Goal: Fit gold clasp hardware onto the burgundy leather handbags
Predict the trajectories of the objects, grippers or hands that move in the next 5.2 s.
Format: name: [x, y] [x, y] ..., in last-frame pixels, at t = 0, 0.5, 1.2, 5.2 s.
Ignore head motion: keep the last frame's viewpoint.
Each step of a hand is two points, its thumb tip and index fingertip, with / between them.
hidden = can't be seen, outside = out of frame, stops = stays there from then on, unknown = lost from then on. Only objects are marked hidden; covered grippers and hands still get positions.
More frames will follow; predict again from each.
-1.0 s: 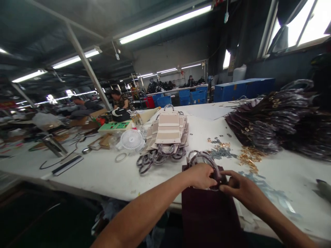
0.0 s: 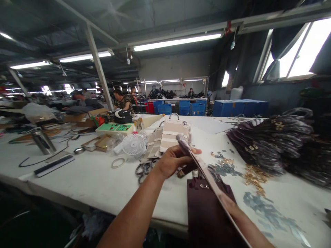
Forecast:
burgundy handbag panel with beige lining: [215, 189] [180, 139] [173, 134] [173, 134]
burgundy handbag panel with beige lining: [207, 217] [207, 217] [211, 213] [216, 219]
left hand: [194, 159]/[195, 155] [162, 165]/[164, 165] [196, 192]/[188, 182] [196, 178]/[196, 177]

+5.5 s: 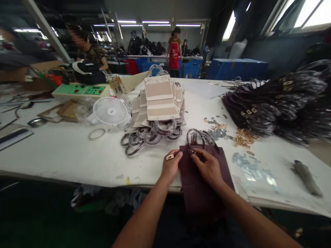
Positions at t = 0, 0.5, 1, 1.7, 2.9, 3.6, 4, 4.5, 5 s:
burgundy handbag panel with beige lining: [205, 183] [204, 181] [205, 182] [205, 181] [209, 179] [212, 183] [214, 182] [211, 185] [210, 185]
gold clasp fitting: [192, 153] [187, 153] [184, 153] hidden hidden hidden hidden hidden hidden
left hand: [183, 152]/[183, 152] [182, 153]/[183, 154] [182, 151]/[183, 154] [181, 151]/[184, 153] [189, 154]/[179, 146] [203, 154]/[202, 154] [211, 156]/[217, 144] [206, 153]/[208, 147] [209, 155]/[207, 143]
right hand: [193, 155]/[192, 150] [188, 155]/[187, 152] [186, 155]/[186, 155] [186, 154]/[184, 152] [250, 150]/[249, 150] [212, 156]/[211, 155] [207, 162]/[206, 162] [218, 146]/[216, 146] [219, 149]/[216, 150]

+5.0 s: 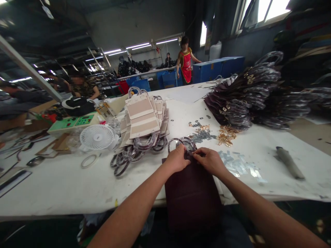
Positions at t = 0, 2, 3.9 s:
burgundy handbag panel with beige lining: [191, 193] [189, 195] [184, 203]
left hand: [189, 162]/[186, 151] [191, 165]/[191, 166] [178, 174]/[180, 169]

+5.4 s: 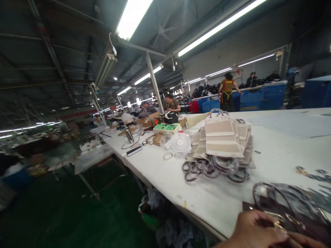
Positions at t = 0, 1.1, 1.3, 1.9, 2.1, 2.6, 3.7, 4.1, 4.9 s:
burgundy handbag panel with beige lining: [290, 236] [300, 237] outside outside outside outside outside outside outside
gold clasp fitting: hidden hidden hidden hidden hidden [263, 203] [256, 198] stops
gold clasp fitting: [279, 226] [282, 232] [289, 227] [294, 222] [289, 223] [314, 213] hidden hidden [282, 206]
left hand: [294, 242]/[281, 227] [302, 244]/[288, 232] [296, 235]/[290, 228] [263, 214]/[253, 195] [266, 218]/[249, 192] [268, 194]/[268, 196] [254, 190]/[279, 206] [251, 190]/[277, 205] [252, 191]/[273, 203]

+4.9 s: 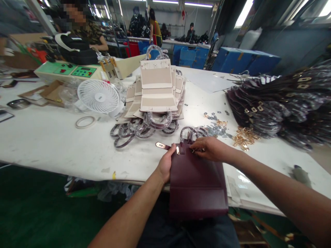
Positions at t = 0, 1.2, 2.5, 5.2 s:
burgundy handbag panel with beige lining: [198, 180] [197, 181] [197, 181] [149, 87]
left hand: [176, 146]/[189, 150] [177, 146]/[190, 150] [177, 147]/[188, 149] [180, 161]/[175, 156]
right hand: [197, 152]/[190, 151] [194, 155]/[191, 155] [192, 153]/[190, 154] [246, 140]/[248, 138]

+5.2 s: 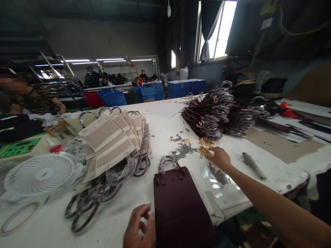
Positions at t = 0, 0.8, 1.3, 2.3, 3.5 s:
burgundy handbag panel with beige lining: [180, 207] [192, 226] [187, 232] [181, 225] [178, 226]
gold clasp fitting: hidden [200, 184] [189, 188] [169, 194] [156, 193]
left hand: [153, 213]/[149, 207] [174, 215]/[174, 210] [165, 208]/[157, 195] [156, 189]/[154, 188] [149, 198]/[153, 195]
right hand: [206, 153]/[207, 150] [202, 184]/[197, 176] [181, 208]/[180, 202] [168, 197]/[170, 195] [156, 197]/[158, 196]

